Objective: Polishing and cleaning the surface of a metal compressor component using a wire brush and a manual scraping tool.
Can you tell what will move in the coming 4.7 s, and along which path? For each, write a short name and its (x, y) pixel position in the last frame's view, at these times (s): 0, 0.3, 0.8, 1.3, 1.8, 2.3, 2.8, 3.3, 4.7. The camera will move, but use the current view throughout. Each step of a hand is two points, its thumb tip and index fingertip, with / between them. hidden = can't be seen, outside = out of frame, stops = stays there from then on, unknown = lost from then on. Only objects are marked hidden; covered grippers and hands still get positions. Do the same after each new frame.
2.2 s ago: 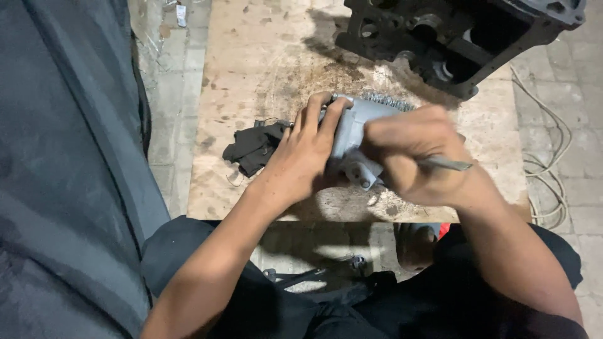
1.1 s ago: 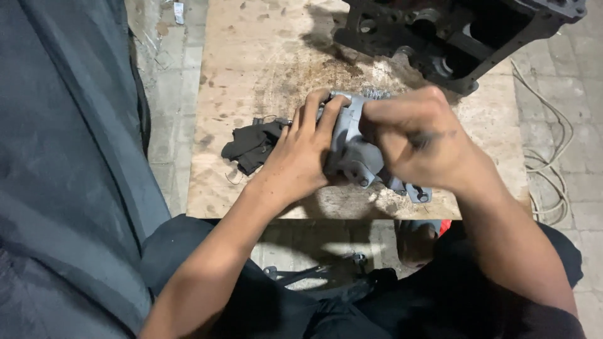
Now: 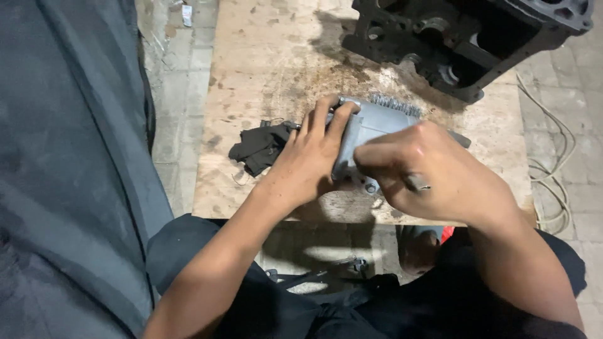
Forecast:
thin metal scraping tool: (411, 180) (415, 178) (418, 176) (431, 175) (428, 183) (416, 186) (432, 184) (457, 178) (445, 190)
left hand: (343, 176)/(354, 101) (329, 177)/(353, 102) (333, 167)/(353, 102) (335, 171)/(355, 103) (330, 174)/(354, 105) (320, 172)/(354, 103) (336, 178)/(354, 105) (341, 180)/(354, 106) (344, 183)/(354, 109)
right hand: (398, 172)/(380, 181) (399, 171)/(380, 184) (390, 166)/(380, 174) (390, 167)/(373, 180) (397, 173)/(382, 177) (405, 177)/(386, 185) (417, 180)/(395, 193) (430, 179)/(432, 202) (422, 192)/(424, 213)

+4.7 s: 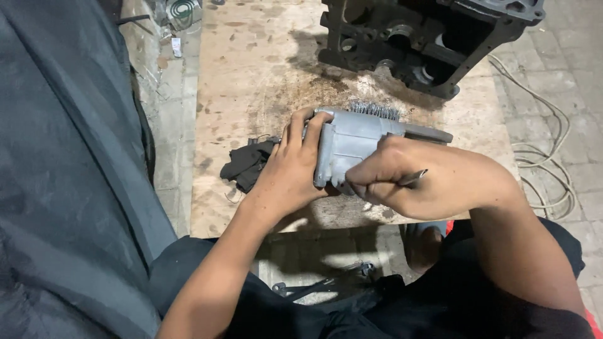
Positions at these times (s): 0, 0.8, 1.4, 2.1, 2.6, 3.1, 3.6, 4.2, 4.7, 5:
thin metal scraping tool: (407, 179) (400, 174) (405, 156) (430, 177) (426, 173) (428, 162) (416, 180) (426, 196) (446, 200) (404, 181)
left hand: (327, 184)/(325, 113) (339, 191)/(326, 113) (335, 192)/(326, 117) (330, 191)/(325, 118) (326, 180)/(322, 118) (327, 182)/(324, 118) (336, 193)/(326, 120) stops
right hand: (388, 183)/(390, 203) (391, 164)/(388, 176) (388, 150)/(381, 152) (400, 181)/(400, 196) (396, 163)/(385, 178) (400, 155)/(394, 169) (404, 172)/(405, 179) (402, 192)/(405, 209) (402, 201)/(414, 216) (394, 178)/(395, 192)

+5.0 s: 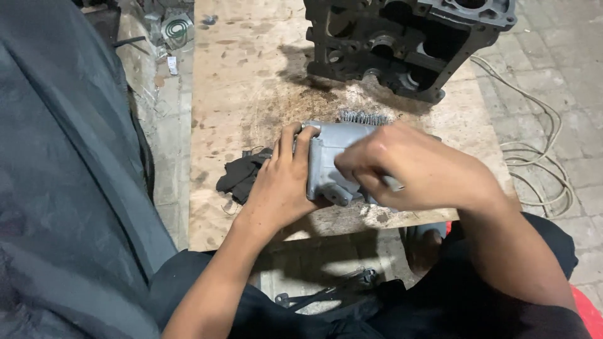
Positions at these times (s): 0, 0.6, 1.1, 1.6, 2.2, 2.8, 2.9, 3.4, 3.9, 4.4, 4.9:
thin metal scraping tool: (389, 182) (405, 156) (406, 180) (394, 203) (395, 199) (384, 192) (378, 217) (390, 236) (400, 207) (385, 209) (434, 189)
left hand: (331, 195)/(312, 127) (327, 193)/(312, 129) (328, 195)/(311, 127) (312, 187)/(313, 129) (315, 191)/(315, 123) (318, 190)/(312, 122) (311, 193)/(312, 122) (318, 191)/(308, 122) (312, 188)/(306, 122) (312, 194)/(310, 125) (320, 190)/(312, 124)
right hand: (380, 179)/(381, 193) (383, 155)/(386, 170) (385, 178)/(387, 187) (382, 204)/(384, 215) (380, 190)/(375, 207) (374, 176)/(356, 179) (373, 194)/(359, 205) (374, 239)/(371, 249) (373, 202)/(367, 216) (364, 193)/(354, 193) (390, 167)/(369, 172)

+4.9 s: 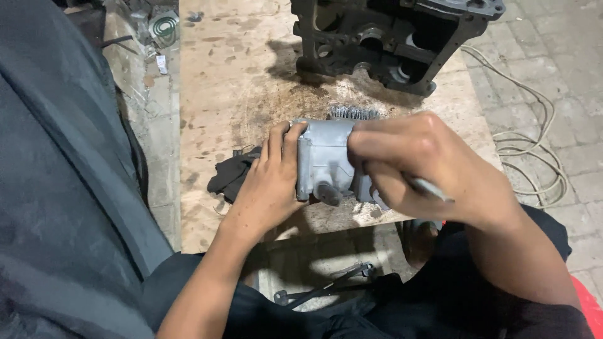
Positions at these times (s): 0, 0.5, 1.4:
thin metal scraping tool: (421, 185) (433, 179) (378, 189)
right hand: (377, 163)/(355, 169) (389, 170)/(384, 183) (366, 189)/(362, 202)

